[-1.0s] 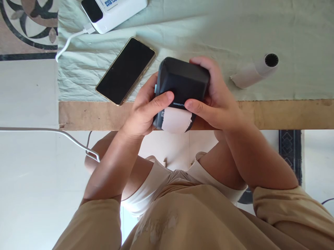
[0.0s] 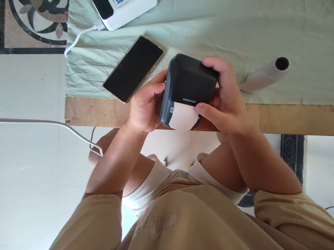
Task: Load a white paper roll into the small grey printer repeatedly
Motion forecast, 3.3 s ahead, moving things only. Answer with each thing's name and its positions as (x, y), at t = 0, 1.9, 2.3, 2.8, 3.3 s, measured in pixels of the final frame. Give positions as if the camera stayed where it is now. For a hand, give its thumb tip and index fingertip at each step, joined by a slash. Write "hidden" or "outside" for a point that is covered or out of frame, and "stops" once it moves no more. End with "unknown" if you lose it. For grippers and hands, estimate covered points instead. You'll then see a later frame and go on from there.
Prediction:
small grey printer with black lid: (188, 90) (179, 81) (183, 83) (186, 86) (188, 85)
white paper roll with wide core: (267, 74) (267, 74) (267, 74) (267, 74) (327, 36)
left hand: (170, 79)/(173, 85) (155, 61)/(172, 71) (150, 58)/(173, 76) (153, 58)/(177, 75) (167, 67)/(178, 79)

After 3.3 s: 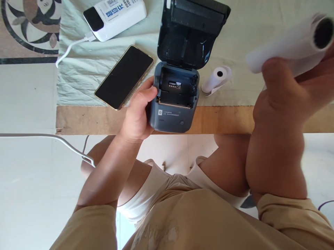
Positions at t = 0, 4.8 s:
left hand: (153, 77)/(166, 86) (172, 105)/(172, 80)
right hand: (266, 63)/(314, 10) (175, 116)/(184, 72)

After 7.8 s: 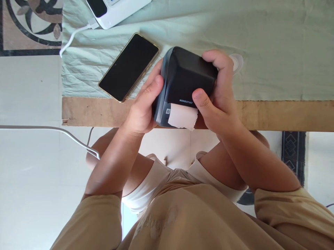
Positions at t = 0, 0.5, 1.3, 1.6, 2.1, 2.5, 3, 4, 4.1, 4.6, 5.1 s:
small grey printer with black lid: (184, 87) (181, 87) (179, 84) (178, 86) (178, 87) (181, 86) (180, 86) (177, 88) (176, 88) (176, 85) (185, 87)
white paper roll with narrow core: (237, 63) (237, 63) (237, 63) (237, 63) (237, 63) (237, 63) (224, 68) (180, 72) (183, 73) (166, 94) (185, 96)
white paper roll with wide core: hidden hidden (177, 90) (181, 96) (315, 46) (284, 50) (268, 56) (268, 56) (268, 56) (268, 56) hidden
left hand: (162, 63)/(184, 58) (158, 62)/(172, 74) (150, 60)/(174, 70) (161, 69)/(177, 69) (161, 68)/(176, 69) (162, 66)/(177, 70) (163, 70)/(177, 73) (160, 71)/(172, 77) (164, 70)/(175, 77) (157, 72)/(171, 61) (177, 101)/(178, 58)
right hand: (197, 95)/(192, 53) (195, 93)/(187, 57) (231, 58)/(243, 86) (187, 98)/(187, 83) (323, 51)/(285, 41) (257, 74)/(280, 47) (216, 85)/(219, 51) (194, 93)/(191, 77) (192, 90)/(192, 84) (181, 112)/(183, 115) (197, 72)/(194, 57)

